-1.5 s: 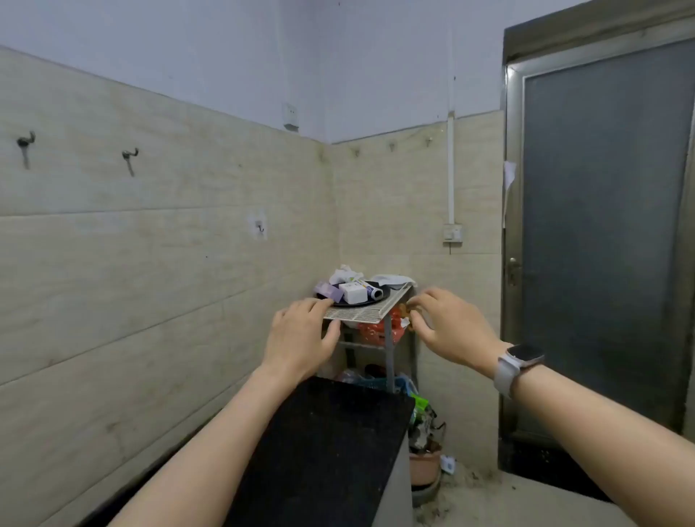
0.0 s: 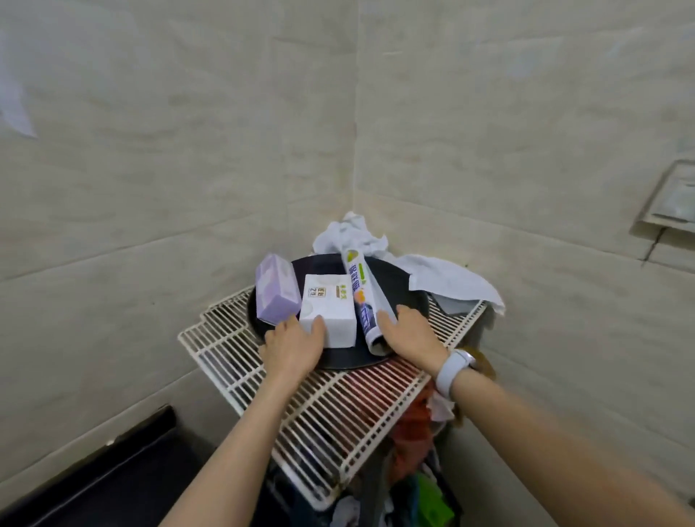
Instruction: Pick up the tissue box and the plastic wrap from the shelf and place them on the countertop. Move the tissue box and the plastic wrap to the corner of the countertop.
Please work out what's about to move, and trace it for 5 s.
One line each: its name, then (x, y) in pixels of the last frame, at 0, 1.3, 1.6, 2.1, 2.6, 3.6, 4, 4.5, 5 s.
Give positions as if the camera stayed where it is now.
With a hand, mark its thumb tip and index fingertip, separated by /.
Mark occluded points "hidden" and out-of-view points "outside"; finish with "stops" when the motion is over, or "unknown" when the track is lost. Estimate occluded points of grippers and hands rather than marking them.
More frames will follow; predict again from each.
white tissue box: (328, 310) outside outside outside outside outside outside outside outside
thick plastic wrap roll: (368, 302) (136, 511) outside outside outside outside outside outside outside
printed plastic wrap sleeve: (365, 302) (131, 520) outside outside outside outside outside outside outside
purple box: (277, 289) (277, 289) (277, 289) (277, 289) (277, 289) (185, 319) outside outside outside
left hand: (315, 317)/(297, 323) outside outside outside (89, 508)/(83, 477) (198, 392)/(191, 375) outside outside outside
right hand: (378, 310)/(389, 320) outside outside outside (160, 418)/(146, 420) (200, 315)/(184, 289) outside outside outside

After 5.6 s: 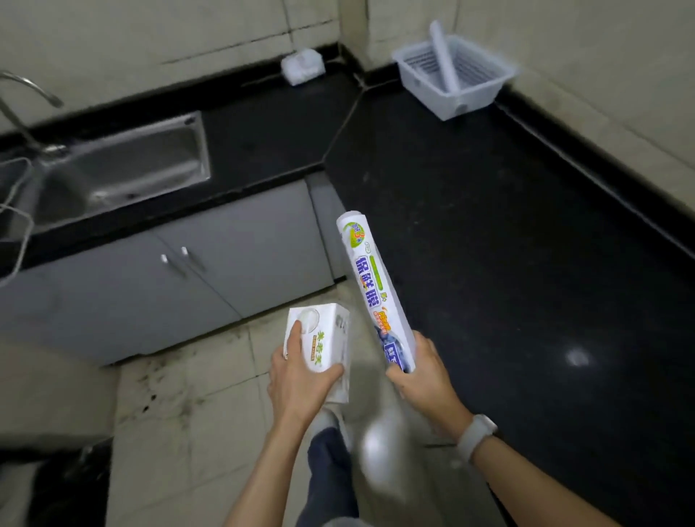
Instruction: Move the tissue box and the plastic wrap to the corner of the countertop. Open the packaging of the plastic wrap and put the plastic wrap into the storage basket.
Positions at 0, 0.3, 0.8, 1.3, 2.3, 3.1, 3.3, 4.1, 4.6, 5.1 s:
white tissue box: (319, 346) (254, 257) (278, 136) (325, 105) (280, 69) stops
thick plastic wrap roll: (377, 292) (301, 212) (316, 89) (342, 51) (332, 51) (379, 90) (387, 119) (450, 23) (429, 41) (428, 51)
printed plastic wrap sleeve: (376, 292) (304, 217) (320, 98) (346, 64) (340, 70) (377, 111) (385, 105) (354, 117) stops
left hand: (339, 363)/(297, 318) (257, 262)/(228, 229) (281, 133)/(259, 104) (319, 106)/(319, 82) (294, 67)/(289, 57) (378, 83)/(384, 85) (377, 67)/(382, 69) (402, 51)/(407, 47) (410, 63)/(413, 58) (409, 64)/(412, 54)
right hand: (391, 365)/(397, 337) (315, 268)/(322, 250) (321, 135)/(329, 122) (344, 90)/(354, 76) (333, 83)/(344, 70) (380, 81)/(390, 92) (398, 105)/(399, 118) (440, 17)/(462, 5) (424, 55)/(440, 41) (432, 79)/(434, 55)

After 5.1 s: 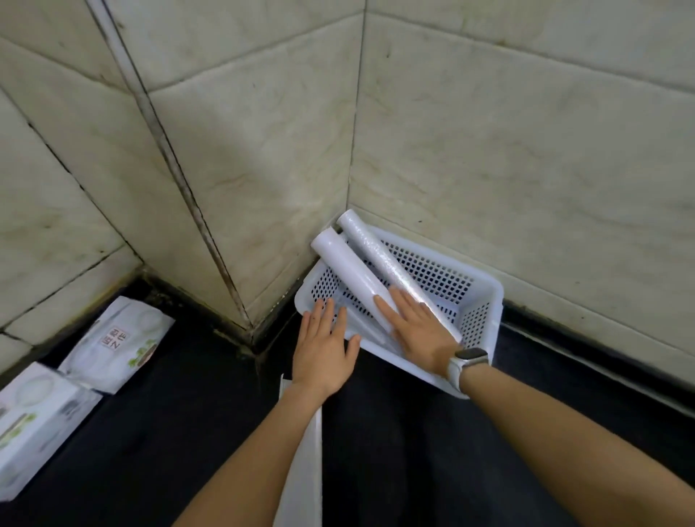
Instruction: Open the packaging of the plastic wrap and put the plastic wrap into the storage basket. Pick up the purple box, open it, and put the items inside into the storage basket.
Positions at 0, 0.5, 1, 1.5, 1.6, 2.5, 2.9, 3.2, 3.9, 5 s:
thick plastic wrap roll: (364, 285) (389, 293) stops
left hand: (355, 330)/(340, 298) (485, 429)/(479, 394) outside outside outside unknown
right hand: (395, 329)/(380, 292) (562, 468)/(549, 430) outside outside outside unknown

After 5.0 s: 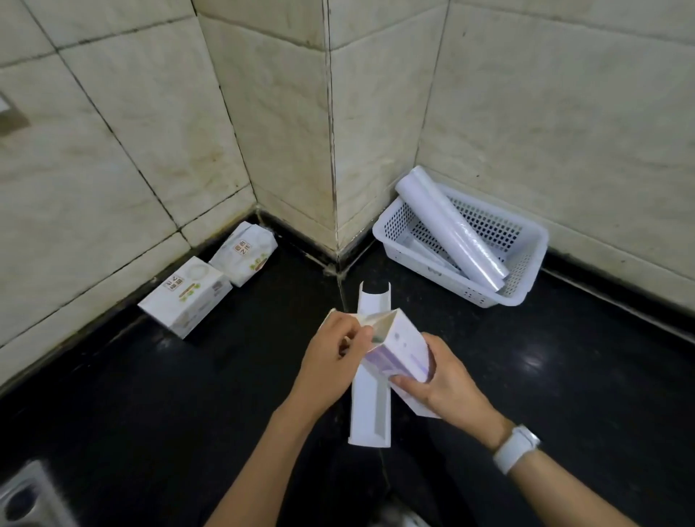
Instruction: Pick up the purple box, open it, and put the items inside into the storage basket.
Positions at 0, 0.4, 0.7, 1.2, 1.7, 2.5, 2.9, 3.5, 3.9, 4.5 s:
purple box: (400, 356) (400, 373) (394, 378) (409, 357) (438, 365) (443, 301) (332, 273) (312, 309) stops
folded bundle of blue-edged zip bags: hidden (378, 344) (371, 370) (407, 361) (441, 360) (484, 300) (477, 259) (400, 265) (378, 265) (381, 262)
left hand: (367, 329)/(365, 347) (382, 369)/(388, 329) (394, 407)/(395, 346) (428, 383)/(415, 322) (464, 385)/(442, 324) (474, 323)/(461, 278) (346, 297)/(328, 257) (403, 245)/(409, 252) (380, 248)/(365, 245) (382, 248)/(375, 241)
right hand: (388, 376)/(406, 335) (387, 390)/(397, 348) (393, 408)/(391, 356) (416, 364)/(405, 337) (453, 358)/(435, 346) (492, 289)/(487, 285) (517, 257)/(513, 247) (440, 285)/(420, 269) (433, 253)/(429, 244) (429, 269)/(431, 251)

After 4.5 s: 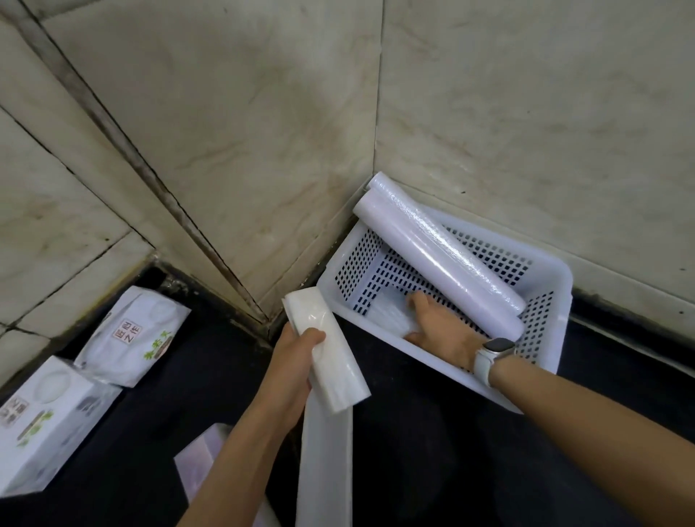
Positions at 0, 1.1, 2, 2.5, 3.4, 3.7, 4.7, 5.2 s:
thick plastic wrap roll: (438, 266) (438, 266) (438, 266) (438, 266) (424, 229) (417, 227) (447, 241) (384, 240)
folded bundle of blue-edged zip bags: (326, 349) (398, 320) (372, 310) (371, 310) (391, 318) (391, 318) (391, 318) hidden
thin shiny plastic wrap roll: (447, 243) (447, 243) (447, 243) (447, 243) (404, 243) (417, 283) (404, 235) (424, 251)
small stack of clear plastic bags: (393, 313) (453, 292) (378, 299) (376, 299) (402, 300) (402, 300) (402, 300) hidden
left hand: (323, 333)/(316, 314) (371, 287)/(375, 282) (343, 298)/(331, 270) (343, 299)/(330, 265) (347, 301)/(339, 275) (347, 301)/(335, 265) (344, 302)/(335, 269) (32, 491)/(5, 461)
right hand: (401, 335)/(404, 304) (457, 310)/(464, 269) (391, 314)/(381, 298) (413, 331)/(377, 318) (451, 285)/(462, 239) (440, 278)/(449, 241) (424, 287)/(415, 252) (173, 410)/(152, 386)

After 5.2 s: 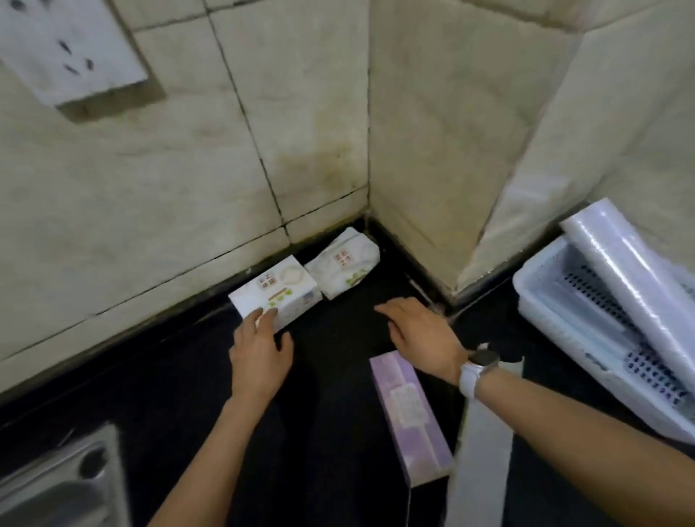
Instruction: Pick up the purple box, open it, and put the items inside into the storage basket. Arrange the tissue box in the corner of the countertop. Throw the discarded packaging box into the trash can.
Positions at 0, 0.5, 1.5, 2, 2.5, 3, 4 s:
white tissue box: (276, 294) (279, 295) (298, 293) (301, 293) (301, 293) hidden hidden
printed plastic wrap sleeve: (482, 451) (482, 451) (482, 451) (480, 467) outside hidden hidden
purple box: (410, 417) (410, 417) (410, 417) (406, 411) (520, 464) hidden hidden
crumpled white tissue pack: (343, 262) (341, 263) (288, 256) (292, 259) (292, 259) hidden hidden
left hand: (286, 334)/(272, 308) (265, 323)/(241, 294) (277, 289)/(261, 265) (403, 405)/(361, 374) (518, 508)/(508, 426) unknown
right hand: (389, 321)/(374, 299) (349, 283)/(342, 267) (304, 274)/(290, 254) (455, 410)/(514, 380) outside/(569, 481) unknown

